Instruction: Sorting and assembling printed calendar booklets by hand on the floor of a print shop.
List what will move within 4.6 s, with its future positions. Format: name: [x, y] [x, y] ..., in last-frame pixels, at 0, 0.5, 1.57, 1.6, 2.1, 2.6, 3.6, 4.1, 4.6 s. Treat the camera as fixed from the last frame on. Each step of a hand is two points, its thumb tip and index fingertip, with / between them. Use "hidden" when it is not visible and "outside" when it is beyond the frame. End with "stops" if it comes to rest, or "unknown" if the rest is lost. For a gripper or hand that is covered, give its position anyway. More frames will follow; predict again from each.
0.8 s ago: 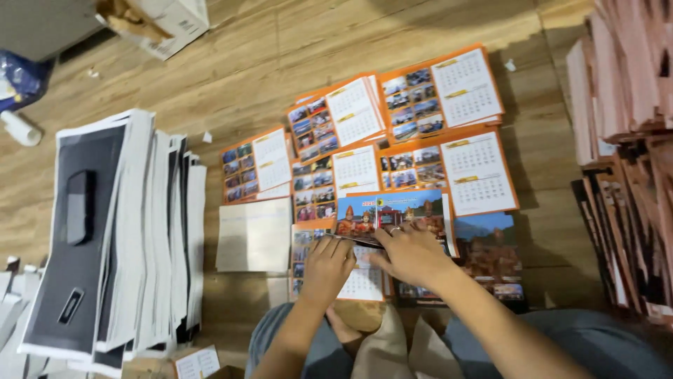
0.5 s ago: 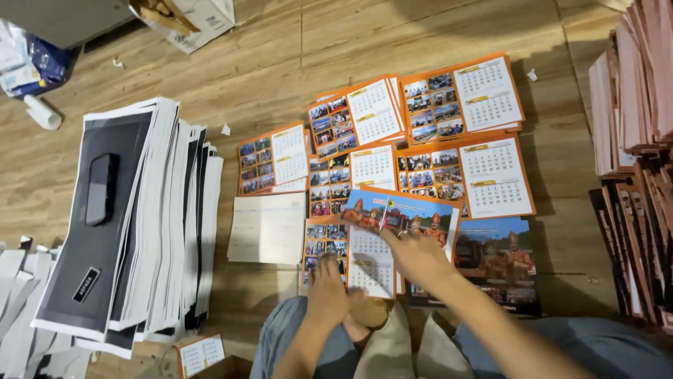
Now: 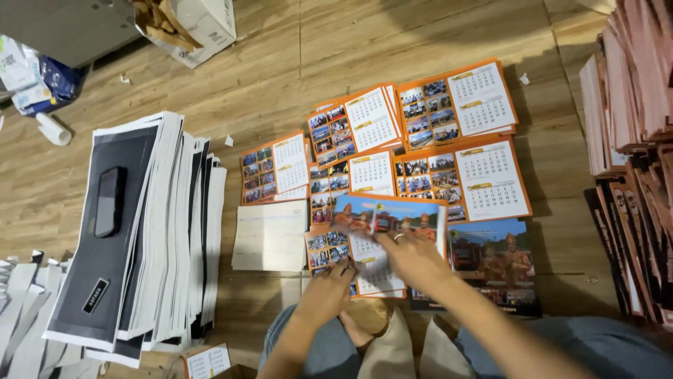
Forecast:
bunch of calendar pages with blue cover: [389, 223] [355, 255] [468, 129] [466, 130] [450, 143] [396, 199] [395, 206] [396, 203] [406, 163]
orange-bordered calendar page: [350, 127] [350, 127] [350, 127] [350, 127] [350, 127] [350, 127] [350, 123] [352, 120] [354, 206]
left hand: [342, 288]/[350, 270] [344, 271]/[348, 272] [361, 213]/[354, 196] [361, 212]/[354, 196] [351, 213]/[358, 206] [385, 233]/[379, 233] [342, 153]/[351, 135] [340, 144]/[341, 135] [340, 243]/[327, 261]
right hand: [406, 251]/[378, 236] [380, 277]/[359, 262] [468, 169]/[481, 154] [468, 169]/[479, 153] [452, 185]/[453, 166] [407, 240]/[393, 221] [415, 233]/[395, 223] [416, 236]/[392, 219] [422, 204]/[416, 185]

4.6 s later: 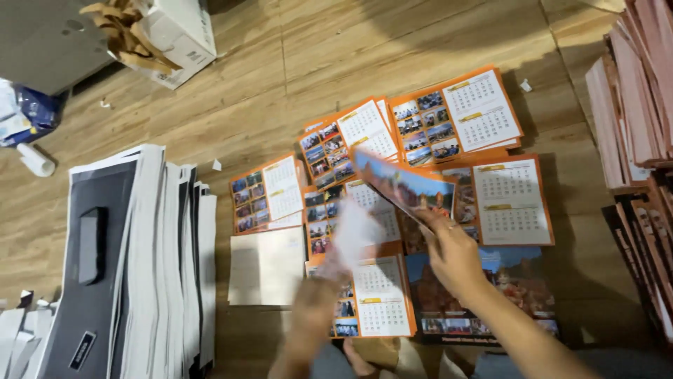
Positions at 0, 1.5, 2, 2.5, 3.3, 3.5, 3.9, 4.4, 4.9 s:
bunch of calendar pages with blue cover: [405, 192] [386, 267] [388, 269] [386, 269] [387, 270] [387, 268] [379, 255] [388, 267] [391, 282]
orange-bordered calendar page: [265, 194] [265, 194] [263, 191] [271, 191] [273, 190] [273, 189] [255, 205] hidden hidden
left hand: [340, 276]/[327, 296] [284, 207]/[279, 197] [283, 207]/[285, 203] [302, 208]/[301, 203] [301, 204]/[303, 200] [295, 198]/[287, 185] [262, 244]/[260, 243] [397, 343]/[397, 318] [361, 323]/[361, 322]
right hand: [425, 236]/[417, 216] [417, 301]/[380, 286] [417, 304]/[383, 289] [417, 306]/[381, 288] [418, 303]/[380, 289] [418, 305]/[380, 288] [421, 286]/[395, 274] [406, 308]/[387, 287] [389, 333]/[388, 304]

